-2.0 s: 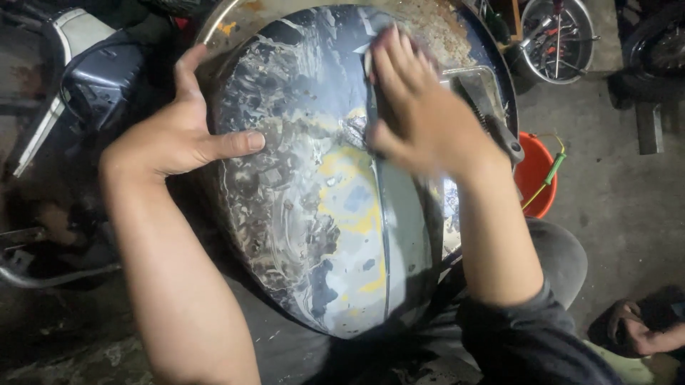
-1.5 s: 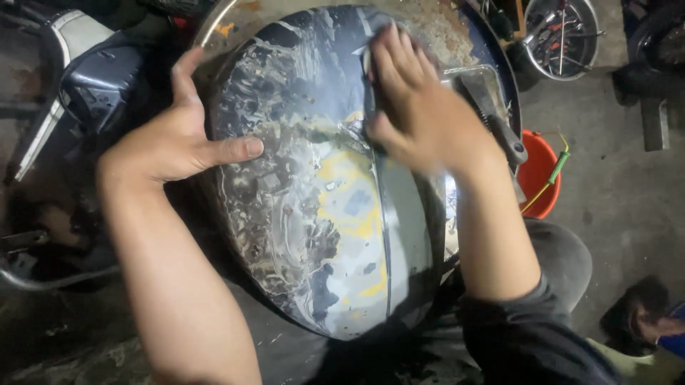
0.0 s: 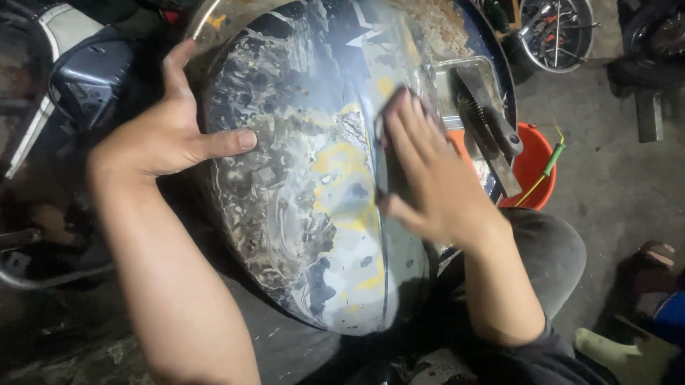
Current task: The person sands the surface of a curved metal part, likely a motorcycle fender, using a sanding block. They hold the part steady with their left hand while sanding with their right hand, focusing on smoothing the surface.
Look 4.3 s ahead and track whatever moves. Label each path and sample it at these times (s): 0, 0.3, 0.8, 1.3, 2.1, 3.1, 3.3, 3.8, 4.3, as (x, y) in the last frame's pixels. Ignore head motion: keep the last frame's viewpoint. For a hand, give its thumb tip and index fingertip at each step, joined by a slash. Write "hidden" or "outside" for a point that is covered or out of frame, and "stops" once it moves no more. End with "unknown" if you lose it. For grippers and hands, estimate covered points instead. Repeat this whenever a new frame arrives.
maroon sanding block with sandpaper: (400, 120) (406, 158) (402, 151) (390, 66) (387, 66) (380, 53) (391, 83) (399, 110) (389, 47)
right hand: (373, 197)/(389, 105) (414, 196)/(406, 159) (401, 141)/(452, 81) (387, 50)/(429, 11) (383, 43)/(414, 81) (386, 33)/(416, 73) (389, 75)/(415, 101) (408, 118)/(414, 120) (367, 98)/(383, 38)

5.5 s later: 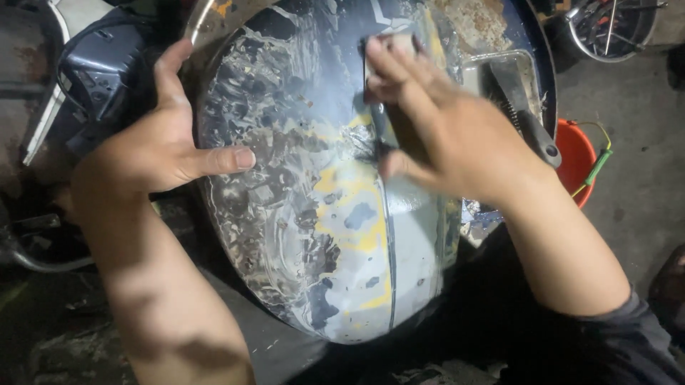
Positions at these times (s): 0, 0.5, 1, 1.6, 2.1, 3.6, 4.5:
maroon sanding block with sandpaper: (392, 62) (398, 65) (400, 33) (385, 46) (382, 51) (413, 27) (412, 19)
right hand: (376, 172)/(371, 67) (358, 169)/(375, 60) (370, 132)/(387, 23) (364, 153)/(360, 44) (371, 157)/(366, 45) (378, 158)/(382, 30) (375, 155)/(382, 24)

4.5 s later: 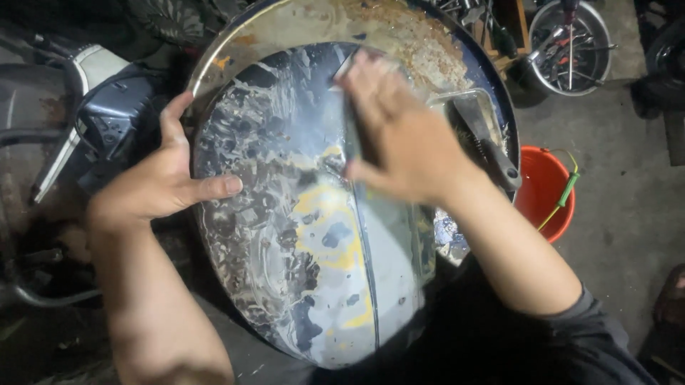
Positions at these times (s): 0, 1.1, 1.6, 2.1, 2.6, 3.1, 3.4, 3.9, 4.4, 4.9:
maroon sanding block with sandpaper: (362, 73) (362, 79) (332, 115) (345, 92) (369, 68) (341, 96) (360, 83) (336, 112) (351, 100) (378, 71)
right hand: (337, 180)/(343, 77) (342, 181)/(333, 91) (333, 196)/(323, 98) (335, 203)/(338, 88) (341, 178)/(347, 72) (331, 200)/(335, 90) (336, 192)/(339, 83) (341, 216)/(332, 101) (340, 194)/(343, 82) (333, 182)/(363, 68)

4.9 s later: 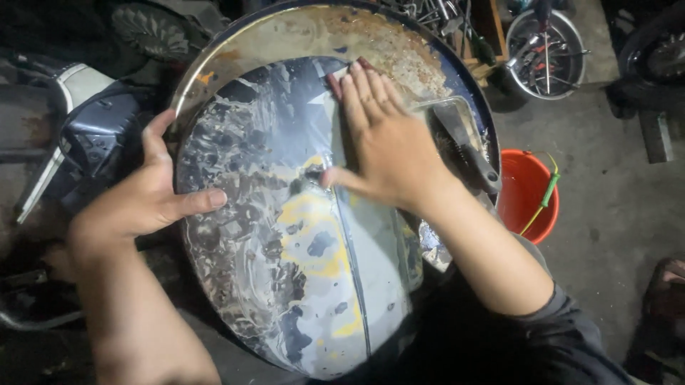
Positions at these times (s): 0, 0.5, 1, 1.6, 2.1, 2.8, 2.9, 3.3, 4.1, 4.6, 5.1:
maroon sanding block with sandpaper: (352, 82) (335, 109) (323, 115) (315, 129) (350, 87) (330, 115) (327, 124) (353, 89) (323, 123) (332, 101) (351, 82)
right hand: (313, 191)/(339, 80) (320, 211)/(319, 106) (311, 206)/(319, 102) (303, 213)/(310, 107) (315, 189)/(332, 84) (310, 216)/(324, 101) (306, 228)/(321, 113) (315, 189)/(336, 84) (314, 218)/(316, 112) (312, 197)/(319, 91) (323, 175)/(331, 72)

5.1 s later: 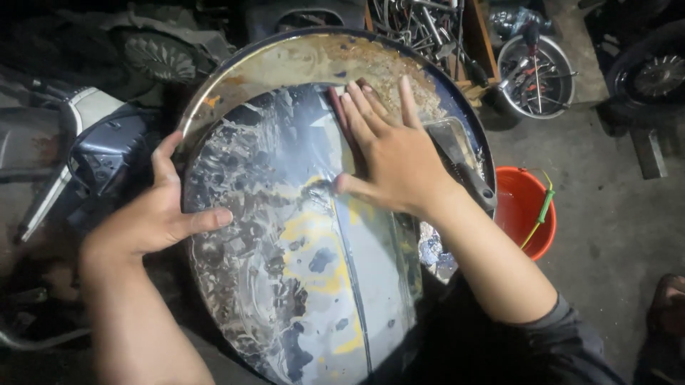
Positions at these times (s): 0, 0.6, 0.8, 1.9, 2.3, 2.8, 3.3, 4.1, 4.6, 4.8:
maroon sanding block with sandpaper: (349, 107) (347, 111) (339, 126) (329, 138) (343, 109) (336, 113) (319, 150) (327, 137) (346, 120) (337, 127)
right hand: (324, 194)/(331, 98) (314, 216)/(325, 104) (310, 215)/(313, 112) (316, 228)/(320, 119) (316, 204)/(326, 98) (310, 201)/(319, 104) (306, 240)/(327, 157) (312, 221)/(321, 113) (317, 209)/(326, 99) (315, 225)/(317, 115)

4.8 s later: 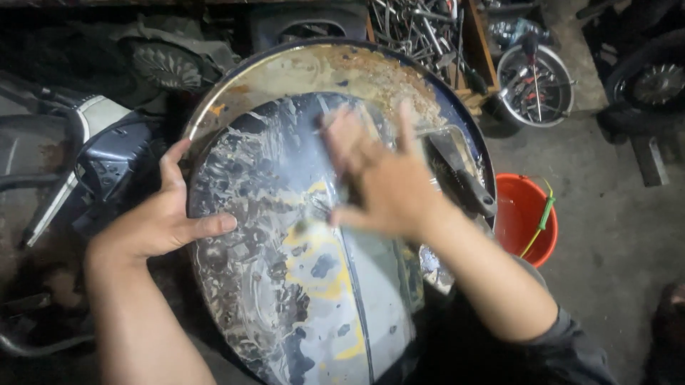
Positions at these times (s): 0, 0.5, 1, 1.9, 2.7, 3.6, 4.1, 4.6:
maroon sanding block with sandpaper: (341, 136) (331, 162) (346, 148) (332, 162) (355, 131) (357, 182) (347, 140) (362, 207)
right hand: (319, 231)/(322, 123) (311, 246)/(325, 142) (319, 237)/(334, 123) (313, 242)/(320, 131) (327, 225)/(331, 122) (317, 279)/(339, 169) (322, 207)/(332, 122) (325, 286)/(351, 182)

